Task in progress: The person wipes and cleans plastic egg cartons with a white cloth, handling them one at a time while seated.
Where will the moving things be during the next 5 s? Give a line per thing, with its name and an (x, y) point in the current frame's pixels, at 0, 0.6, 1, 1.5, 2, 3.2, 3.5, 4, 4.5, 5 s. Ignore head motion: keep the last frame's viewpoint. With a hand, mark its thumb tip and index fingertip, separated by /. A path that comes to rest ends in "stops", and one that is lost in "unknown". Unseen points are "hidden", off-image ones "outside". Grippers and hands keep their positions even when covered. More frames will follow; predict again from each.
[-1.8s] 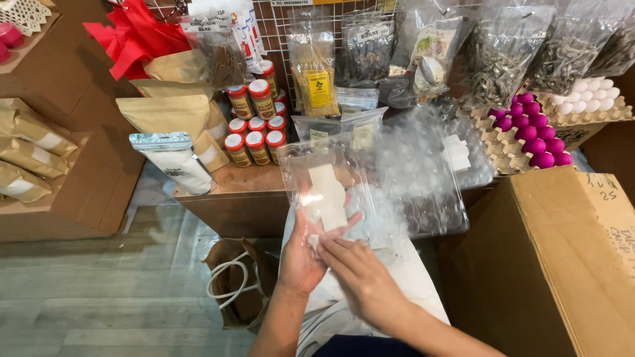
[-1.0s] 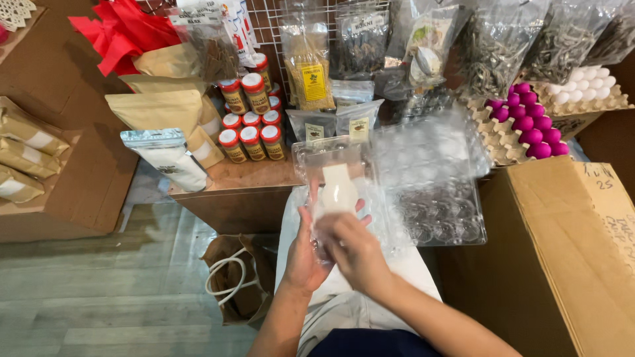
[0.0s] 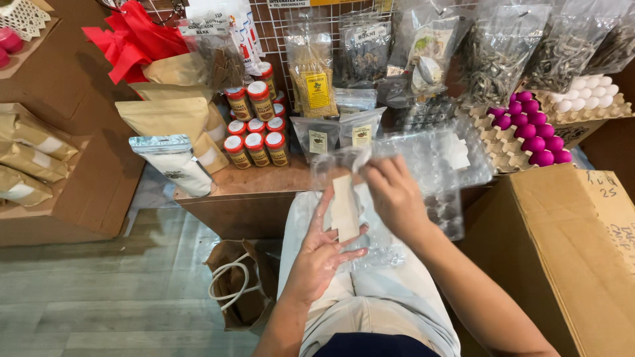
white cloth: (361, 161) (385, 163) (374, 209) (460, 228) (432, 224) (437, 240) (437, 268) (509, 260) (485, 219) (460, 174)
clear plastic egg carton: (387, 198) (390, 208) (366, 212) (349, 209) (362, 213) (381, 194) (405, 195) (453, 250) (461, 188) (437, 159)
left hand: (345, 249)/(331, 196) (344, 260)/(337, 206) (325, 253)/(314, 200) (305, 253)/(292, 195) (311, 258)/(304, 200) (326, 220)/(295, 196) (386, 236)/(340, 199) (408, 236)/(412, 204) (426, 134)/(413, 145) (401, 148)/(393, 153)
right hand: (370, 175)/(365, 174) (393, 177)/(390, 188) (368, 237)/(362, 237) (473, 234)/(465, 226) (408, 231)/(403, 234) (409, 240)/(413, 229) (449, 269)/(427, 242) (522, 236)/(494, 235) (484, 207)/(481, 199) (453, 164)/(454, 158)

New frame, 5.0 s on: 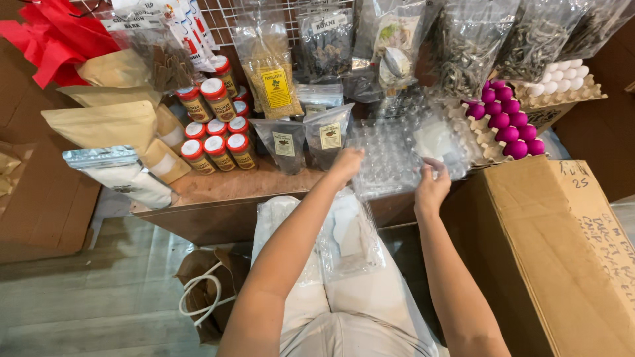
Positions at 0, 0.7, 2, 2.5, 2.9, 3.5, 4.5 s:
white cloth: (433, 173) hidden hidden hidden (408, 259) (384, 258) (377, 255)
clear plastic egg carton: (409, 157) (409, 155) (405, 154) (408, 154) (394, 157) stops
clear plastic egg carton: (319, 238) (319, 238) (319, 238) (319, 238) (319, 238) (308, 246) (306, 245)
left hand: (370, 148)/(363, 152) (370, 174)/(360, 149) (388, 199)/(366, 150) (390, 189)/(381, 151) (259, 247)/(249, 224) (267, 279)/(257, 258) (268, 279)/(263, 264)
right hand: (425, 162)/(426, 155) (433, 157)/(452, 155) (389, 171)/(366, 149) (411, 162)/(388, 142) (395, 245)/(393, 235) (376, 266)/(381, 246) (377, 265)/(381, 245)

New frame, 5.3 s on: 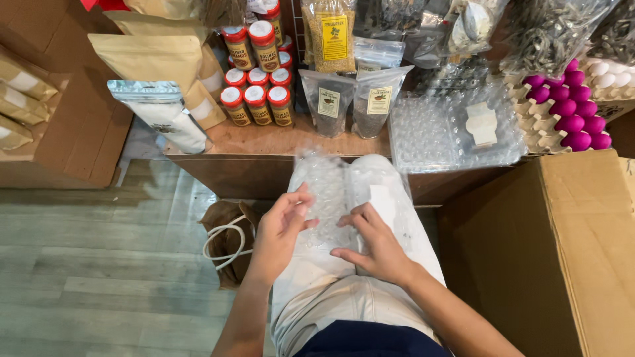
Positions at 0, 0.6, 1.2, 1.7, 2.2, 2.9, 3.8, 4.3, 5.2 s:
white cloth: hidden hidden hidden (323, 237) (334, 239) (349, 233) (371, 217) (381, 221) (375, 212)
clear plastic egg carton: (342, 203) (374, 184) (367, 204) (366, 182) (376, 175) (369, 173) (372, 168) (379, 170) (396, 170)
left hand: (306, 214)/(313, 204) (336, 212)/(308, 178) (324, 230)/(316, 186) (301, 205)/(303, 183) (308, 203)/(307, 173) (306, 206)/(304, 175) (297, 206)/(303, 172) (315, 218)/(316, 178) (337, 225)/(329, 184)
right hand: (334, 255)/(338, 228) (393, 226)/(401, 208) (405, 234)/(376, 217) (334, 269)/(320, 258) (348, 257)/(333, 253) (361, 255)/(355, 251) (372, 243)/(373, 226) (380, 235)/(392, 240) (374, 233)/(378, 233)

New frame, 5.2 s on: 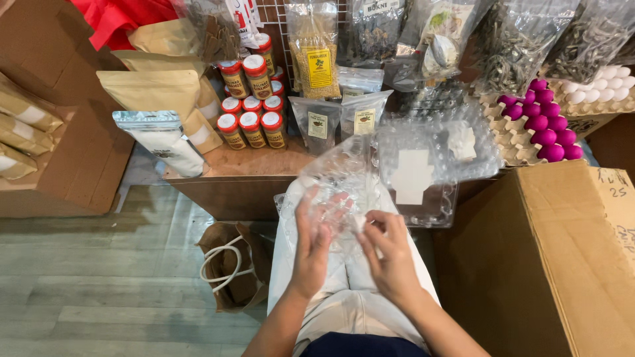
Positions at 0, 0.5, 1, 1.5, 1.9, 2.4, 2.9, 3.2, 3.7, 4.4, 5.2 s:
white cloth: (361, 222) (362, 226) hidden hidden hidden hidden (353, 219) (345, 211) (358, 215) (383, 222) (371, 206)
clear plastic egg carton: (375, 180) (388, 186) (370, 179) (387, 189) (367, 172) (378, 181) (382, 181) (379, 182) (383, 190) (385, 209) (395, 205)
left hand: (324, 234)/(316, 196) (338, 243)/(326, 207) (330, 230)/(322, 196) (315, 222)/(321, 187) (314, 221)/(317, 188) (316, 222)/(322, 190) (318, 220)/(324, 190) (336, 224)/(339, 195) (326, 225)/(336, 198) (322, 240)/(336, 213) (335, 255)/(342, 221)
right hand: (361, 242)/(365, 242) (356, 240)/(360, 242) (359, 241)/(358, 238) (361, 246)/(347, 242) (338, 248)/(332, 242) (338, 238)/(333, 233) (363, 227)/(355, 227) (355, 236)/(343, 221) (367, 233)/(356, 218) (386, 230)/(377, 229) (386, 220)/(381, 212)

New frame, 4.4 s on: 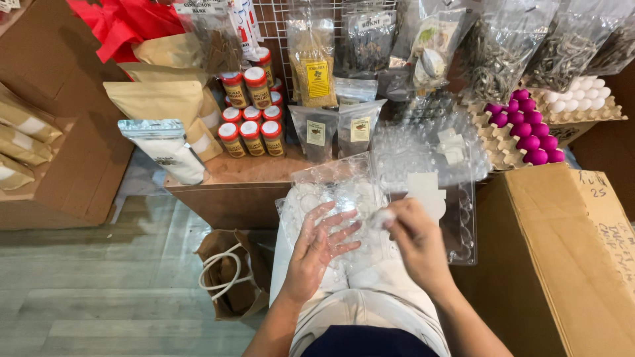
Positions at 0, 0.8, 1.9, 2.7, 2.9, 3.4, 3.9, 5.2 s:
white cloth: (381, 218) (370, 203) (361, 209) (369, 190) (353, 209) (344, 214) (329, 216) (321, 204)
clear plastic egg carton: (383, 205) (392, 200) (390, 189) (390, 200) (383, 193) (379, 188) (375, 185) (376, 211)
left hand: (324, 235)/(337, 210) (337, 247)/(343, 216) (340, 248)/(340, 213) (343, 244)/(342, 211) (345, 241)/(343, 208) (351, 240)/(349, 207) (344, 238)/(344, 206) (344, 243)/(330, 201)
right hand: (384, 226)/(375, 225) (383, 216)/(380, 207) (373, 223)/(366, 216) (356, 220)/(356, 215) (364, 215)/(359, 212) (351, 221)/(344, 214) (328, 239)/(331, 228) (335, 228)/(324, 213)

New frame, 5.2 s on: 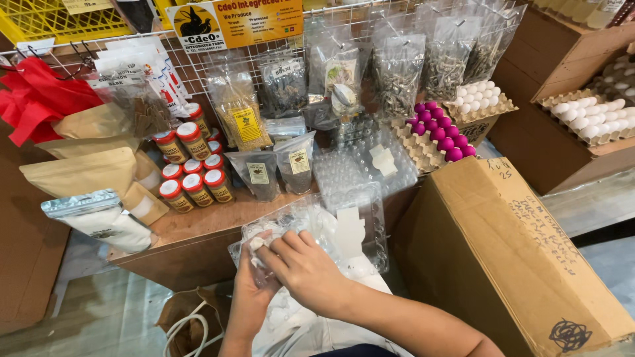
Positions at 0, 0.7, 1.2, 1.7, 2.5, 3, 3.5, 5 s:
white cloth: (258, 245) (271, 245) (297, 237) (290, 239) (317, 230) (306, 220) (312, 226) (336, 230)
clear plastic egg carton: (316, 238) (322, 235) (330, 245) (331, 241) (334, 243) (321, 236) (334, 246) (320, 238)
left hand: (291, 277)/(271, 239) (286, 263)/(274, 242) (291, 260)/(275, 239) (290, 261)/(275, 238) (292, 261)/(278, 238) (290, 263)/(282, 246) (292, 263)/(283, 238) (284, 266)/(266, 230)
right hand: (276, 265)/(262, 252) (287, 256)/(283, 246) (306, 242)/(301, 243) (304, 250)/(302, 250) (313, 239)/(323, 239) (321, 233)/(311, 220) (312, 231)/(312, 221) (343, 241)/(338, 234)

